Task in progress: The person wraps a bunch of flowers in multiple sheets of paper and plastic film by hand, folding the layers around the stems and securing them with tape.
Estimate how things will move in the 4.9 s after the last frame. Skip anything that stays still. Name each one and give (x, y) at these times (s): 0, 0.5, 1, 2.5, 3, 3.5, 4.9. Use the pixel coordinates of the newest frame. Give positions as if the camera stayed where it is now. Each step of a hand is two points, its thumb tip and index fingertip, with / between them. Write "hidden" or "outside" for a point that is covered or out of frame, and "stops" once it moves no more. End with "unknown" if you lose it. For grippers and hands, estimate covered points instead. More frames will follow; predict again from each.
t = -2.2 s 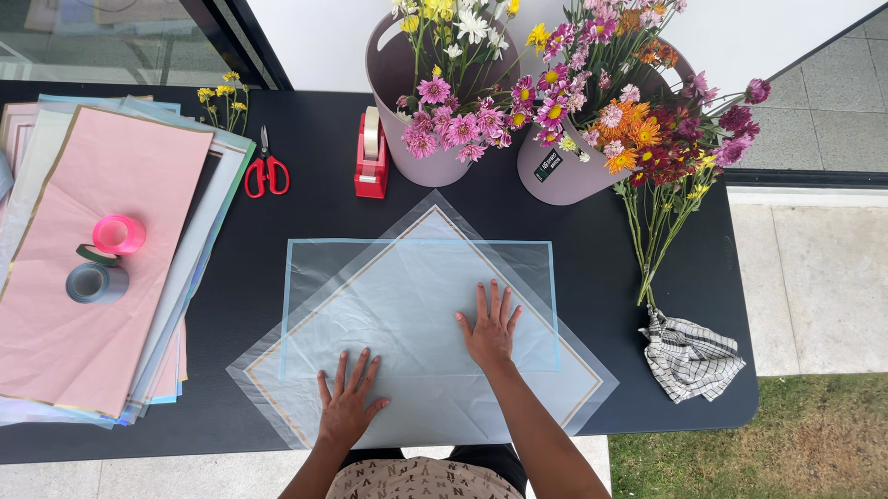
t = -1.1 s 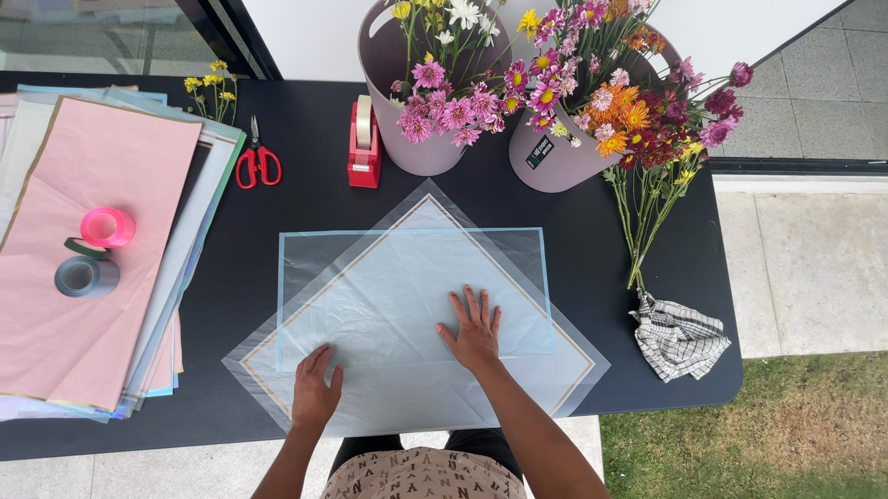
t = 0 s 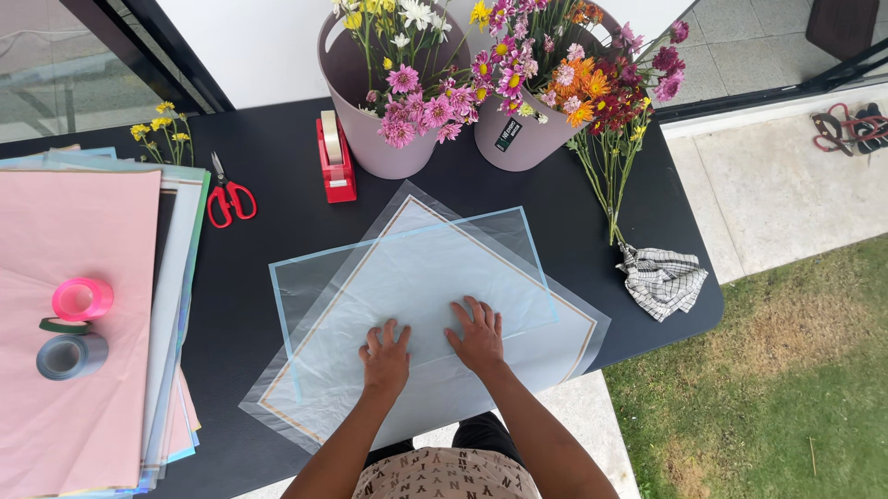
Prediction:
bunch of mixed flowers: (612, 155) (612, 155) (612, 155) (698, 134) (630, 245) (449, 254) (423, 255)
right hand: (448, 333)/(452, 307) (456, 329)/(459, 307) (594, 241)/(594, 240) (659, 225)/(664, 237) (584, 352)/(586, 358) (463, 360)/(467, 360) (438, 347)/(446, 347)

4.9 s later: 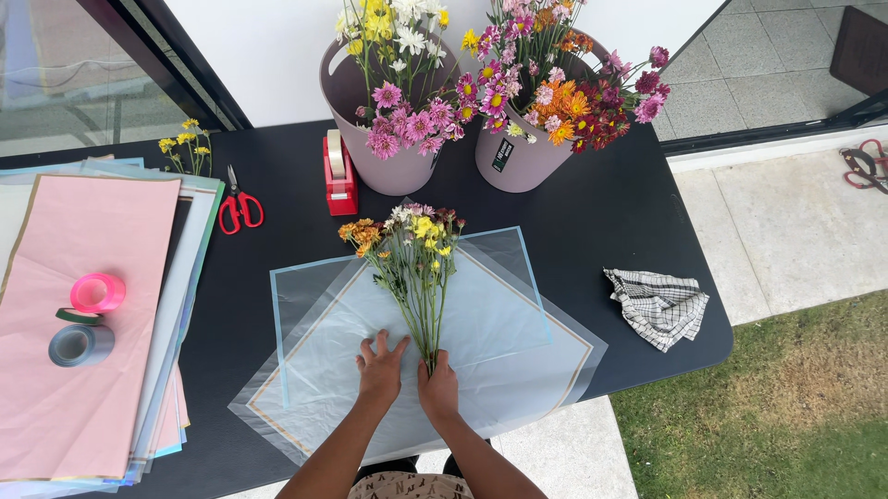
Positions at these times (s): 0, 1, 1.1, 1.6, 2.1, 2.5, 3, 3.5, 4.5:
pale wrapping sheet with gold border: (416, 352) (416, 352) (416, 352) (416, 352) (416, 352) (416, 359) (416, 357) (421, 360) (420, 372)
left hand: (385, 376)/(406, 340) (423, 348)/(408, 340) (427, 348)/(409, 339) stops
right hand: (423, 363)/(431, 363) (421, 373)/(428, 362) (422, 373)/(426, 360) (430, 377)/(432, 359) (517, 362)/(525, 355) (559, 381)/(586, 378) (527, 419)/(524, 413) (519, 454)/(520, 447) (487, 445)/(475, 437)

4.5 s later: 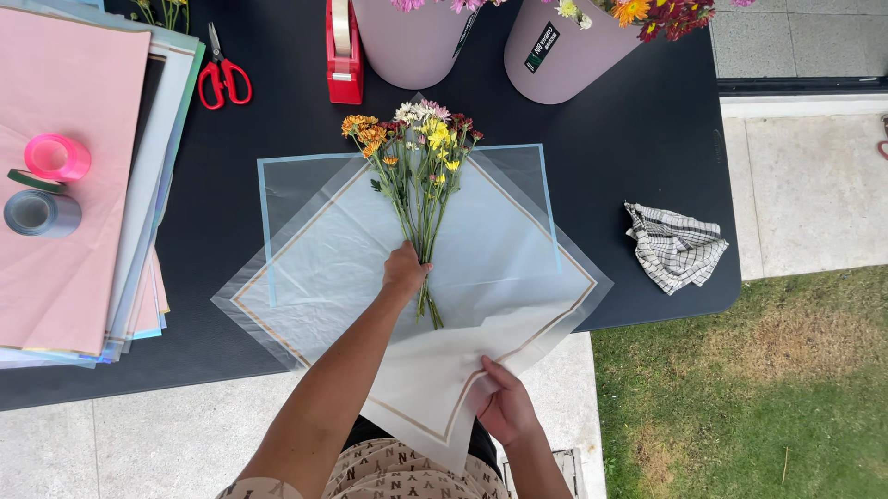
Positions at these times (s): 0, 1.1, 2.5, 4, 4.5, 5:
bunch of mixed flowers: (418, 180) (418, 180) (418, 152) stops
pale wrapping sheet with gold border: (416, 286) (423, 253) (426, 250) (421, 260) stops
left hand: (430, 265)/(412, 260) (416, 264)/(407, 255) (446, 301)/(443, 267) (455, 322)/(443, 272) stops
right hand: (483, 360)/(471, 352) (422, 310)/(424, 282) (504, 295)/(516, 274) (546, 281)/(551, 281) (533, 308)/(536, 325) (547, 298)/(547, 311)

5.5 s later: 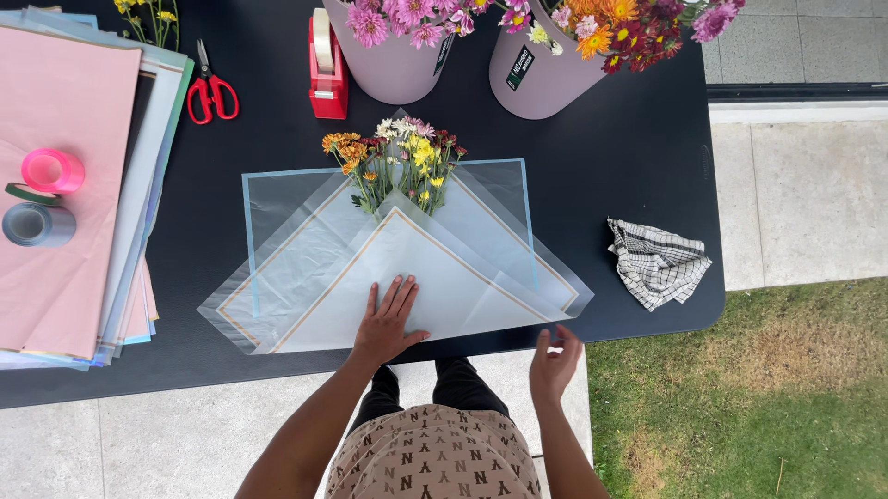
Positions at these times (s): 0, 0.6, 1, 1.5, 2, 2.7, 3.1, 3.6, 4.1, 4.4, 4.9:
pale wrapping sheet with gold border: (398, 273) (401, 269) (402, 272) (397, 272) (397, 272) (396, 273) (400, 274) (432, 269) stops
clear film sheet with blue border: (391, 231) (391, 231) (391, 231) (391, 231) (391, 231) (391, 231) (394, 233) (440, 236) (444, 221) stops
left hand: (430, 335)/(418, 286) (415, 331)/(415, 283) (389, 313)/(396, 277) (363, 351)/(365, 323) (306, 369)/(294, 345) (331, 340)/(320, 333) (342, 327)/(339, 326) (368, 342)/(366, 320) (411, 343)/(419, 307) (402, 350)/(431, 319) (396, 334)/(369, 299)
right hand: (544, 332)/(558, 328) (400, 344)/(404, 310) (400, 350)/(395, 316) (398, 352)/(393, 316) (391, 351)/(392, 317) (386, 359)/(386, 322) (386, 360)/(386, 322) (386, 360)/(390, 321) (394, 353)/(394, 322) (394, 364)/(397, 331) (397, 356)/(398, 331)

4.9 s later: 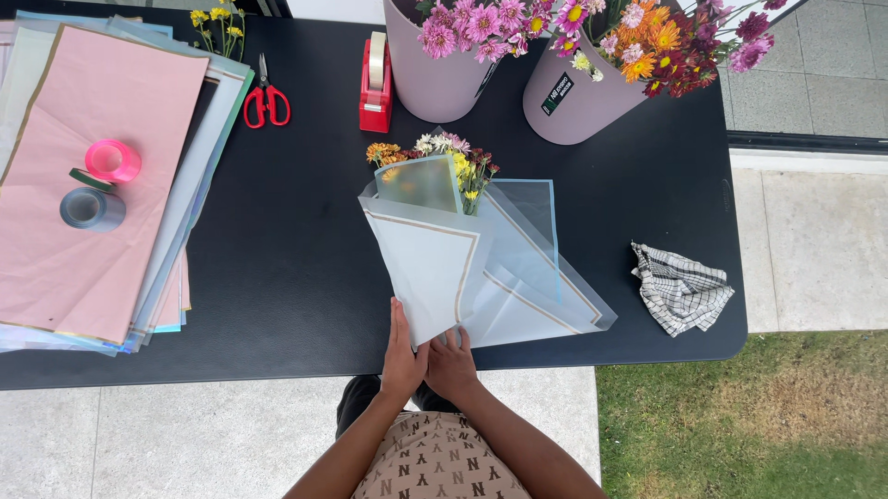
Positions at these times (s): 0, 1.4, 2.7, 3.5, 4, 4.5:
left hand: (423, 336)/(399, 300) (442, 343)/(463, 306) (437, 341)/(453, 309) (454, 352)/(454, 318) (454, 358)/(452, 328) (438, 344)/(452, 312)
right hand: (419, 362)/(420, 338) (420, 372)/(425, 341) (453, 346)/(452, 323) (458, 330)/(465, 306) (443, 331)/(449, 300) (462, 317)/(472, 314)

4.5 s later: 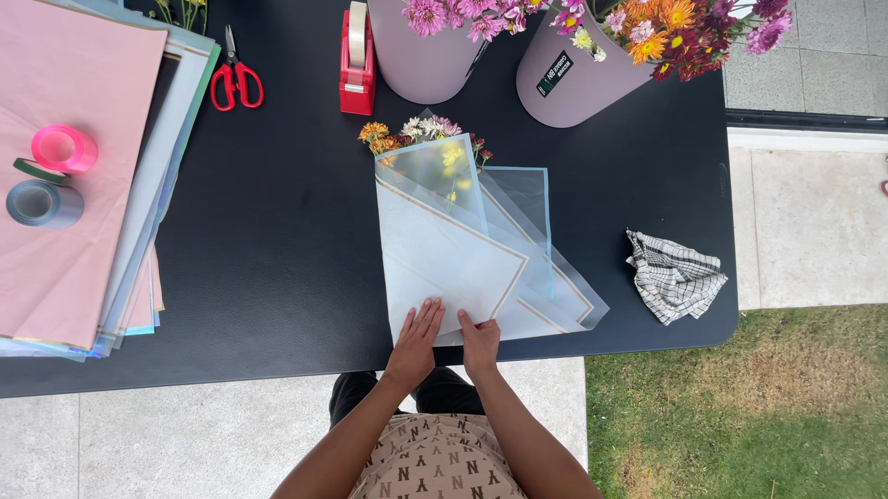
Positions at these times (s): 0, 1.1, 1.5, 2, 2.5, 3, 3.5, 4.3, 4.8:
left hand: (430, 340)/(444, 307) (433, 326)/(433, 294) (431, 331)/(434, 300) (369, 311)/(389, 275) (363, 324)/(382, 284) (438, 334)/(439, 300) (432, 336)/(435, 304) (431, 330)/(425, 306) (424, 327)/(420, 310)
right hand: (455, 310)/(465, 306) (454, 290)/(462, 284) (425, 316)/(414, 279) (383, 319)/(386, 276) (366, 318)/(384, 265) (421, 337)/(451, 298) (427, 296)/(449, 263) (400, 287)/(424, 254) (382, 282)/(422, 250)

